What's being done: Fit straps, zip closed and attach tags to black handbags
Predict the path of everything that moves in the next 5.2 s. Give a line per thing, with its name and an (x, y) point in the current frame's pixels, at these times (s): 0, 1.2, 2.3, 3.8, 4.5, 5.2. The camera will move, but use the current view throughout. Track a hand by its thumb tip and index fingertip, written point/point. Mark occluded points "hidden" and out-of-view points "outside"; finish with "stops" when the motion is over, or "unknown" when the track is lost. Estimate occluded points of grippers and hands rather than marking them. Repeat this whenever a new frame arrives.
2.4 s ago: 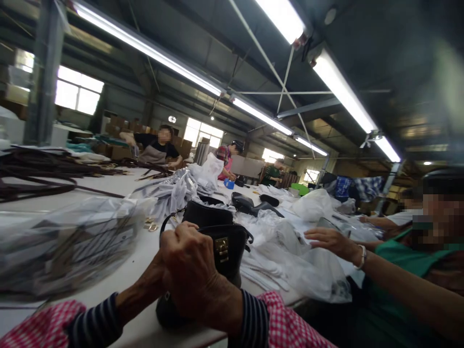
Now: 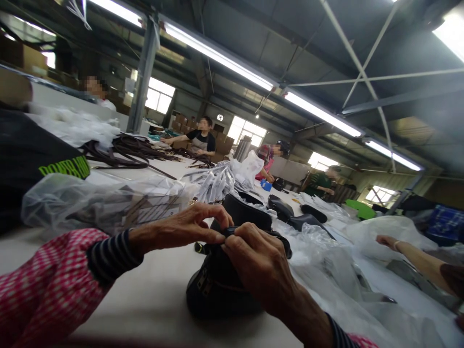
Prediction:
black handbag with gold clasp: (223, 277) (236, 278) (237, 277) (233, 276) (236, 277) (244, 276)
left hand: (227, 241)/(226, 234) (232, 245)/(235, 241) (238, 230)/(230, 233) (243, 236)/(241, 230) (245, 231)/(247, 235) (235, 241)/(238, 245)
right hand: (231, 244)/(227, 250) (265, 237)/(260, 234) (244, 237)/(249, 242) (256, 233)/(245, 228) (248, 231)/(246, 229) (272, 222)/(265, 221)

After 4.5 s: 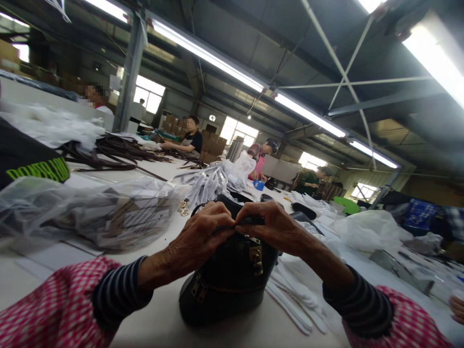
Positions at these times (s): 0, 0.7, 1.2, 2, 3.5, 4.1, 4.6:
black handbag with gold clasp: (226, 276) (234, 275) (237, 278) (230, 279) (228, 277) (234, 275) (240, 277)
left hand: (235, 230)/(237, 235) (225, 241)/(229, 244) (224, 241)/(237, 235) (237, 236)/(230, 232) (236, 235)/(234, 231) (232, 236)/(230, 235) (238, 241)/(228, 238)
right hand: (238, 230)/(237, 228) (261, 220)/(255, 219) (271, 216)/(266, 225) (241, 233)/(235, 234) (238, 240)/(237, 241) (273, 231)/(264, 223) (284, 240)/(275, 228)

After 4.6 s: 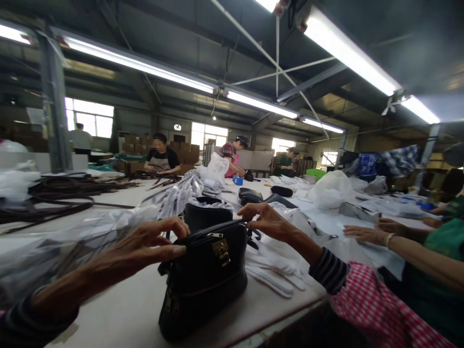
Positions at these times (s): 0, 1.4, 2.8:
black handbag with gold clasp: (206, 276) (193, 281) (180, 288)
left hand: (190, 244)/(186, 245) (171, 256)/(177, 243) (169, 253)/(178, 246)
right hand: (247, 226)/(238, 219) (217, 236)/(217, 241) (176, 240)/(170, 239)

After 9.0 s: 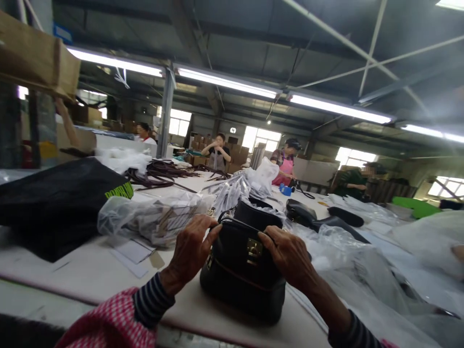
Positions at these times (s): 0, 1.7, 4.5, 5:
left hand: (220, 226)/(218, 228) (344, 347)/(359, 347) (320, 275)/(319, 272) (320, 271)/(320, 270)
right hand: (261, 232)/(269, 246) (358, 277)/(347, 271) (325, 244)/(323, 243) (323, 257)/(325, 255)

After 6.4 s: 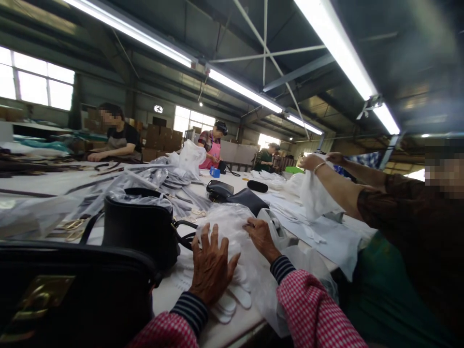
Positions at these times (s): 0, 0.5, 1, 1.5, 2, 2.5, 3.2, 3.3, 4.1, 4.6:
black handbag with gold clasp: (69, 300) (69, 300) (69, 300) (69, 300) (69, 300) (69, 300) (69, 300) (69, 300) (69, 300) (55, 333)
left hand: (233, 251)/(226, 243) (233, 234)/(229, 225) (122, 317)/(127, 336) unknown
right hand: (245, 226)/(247, 232) (246, 237)/(245, 244) outside unknown

